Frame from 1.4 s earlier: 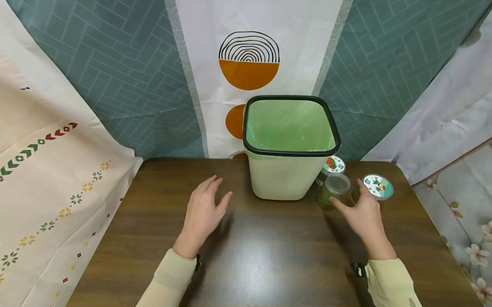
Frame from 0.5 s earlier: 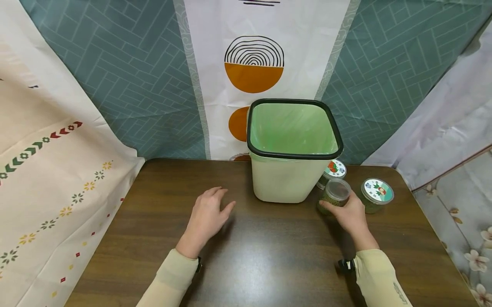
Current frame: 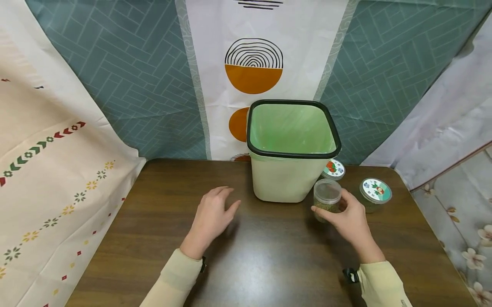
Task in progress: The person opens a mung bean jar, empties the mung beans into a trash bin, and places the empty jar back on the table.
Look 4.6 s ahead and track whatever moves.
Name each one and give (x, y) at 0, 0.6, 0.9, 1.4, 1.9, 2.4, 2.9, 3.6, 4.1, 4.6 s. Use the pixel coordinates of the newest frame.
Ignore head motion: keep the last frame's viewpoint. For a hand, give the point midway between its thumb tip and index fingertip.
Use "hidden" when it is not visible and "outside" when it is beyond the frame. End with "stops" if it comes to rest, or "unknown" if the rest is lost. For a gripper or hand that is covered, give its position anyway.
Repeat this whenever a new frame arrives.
clear plastic jar of mung beans: (326, 200) (293, 211) stops
clear round jar lid: (327, 190) (282, 206) (276, 208) (270, 203) (267, 200) (269, 200) (270, 200) (272, 200) (272, 203) (269, 204)
left hand: (233, 196) (266, 199) (279, 203) (276, 199) (271, 197) (269, 196) (270, 196) (273, 196) (272, 198) (270, 203)
right hand: (318, 200) (287, 210) (282, 211) (281, 208) (287, 210) (290, 209) (289, 212) stops

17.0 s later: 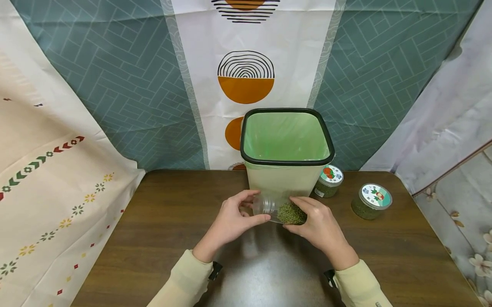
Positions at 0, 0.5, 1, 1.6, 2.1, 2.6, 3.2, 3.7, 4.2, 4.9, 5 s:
clear round jar lid: (260, 205) (254, 203) (231, 197) (211, 204) (209, 215) (208, 218) (207, 220) (206, 222) stops
left hand: (262, 205) (254, 203) (232, 197) (212, 204) (208, 213) (206, 216) (204, 221) (204, 225) (204, 225) (199, 208) (200, 201)

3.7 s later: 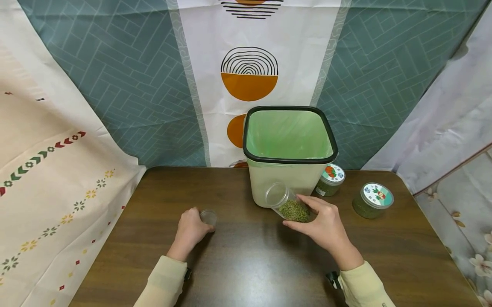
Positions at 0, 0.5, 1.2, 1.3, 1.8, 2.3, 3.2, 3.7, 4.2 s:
clear plastic jar of mung beans: (288, 204) (290, 204) (294, 203) (294, 203) (304, 203) (334, 189) (374, 153) (369, 130) (365, 114)
left hand: (206, 222) (206, 222) (201, 205) (202, 199) (221, 162) (236, 138) (241, 133) stops
right hand: (290, 210) (291, 210) (294, 210) (295, 211) (305, 210) (334, 197) (374, 163) (370, 141) (366, 125)

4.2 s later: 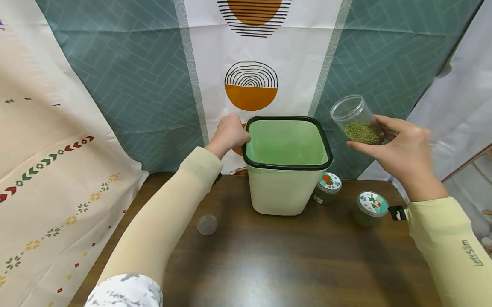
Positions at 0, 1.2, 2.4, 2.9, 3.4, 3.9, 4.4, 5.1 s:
clear plastic jar of mung beans: (358, 123) (337, 106) (326, 102) (331, 99) stops
left hand: (242, 138) (232, 137) stops
right hand: (359, 133) (340, 111) (332, 105) (338, 98) (335, 100) (337, 101) stops

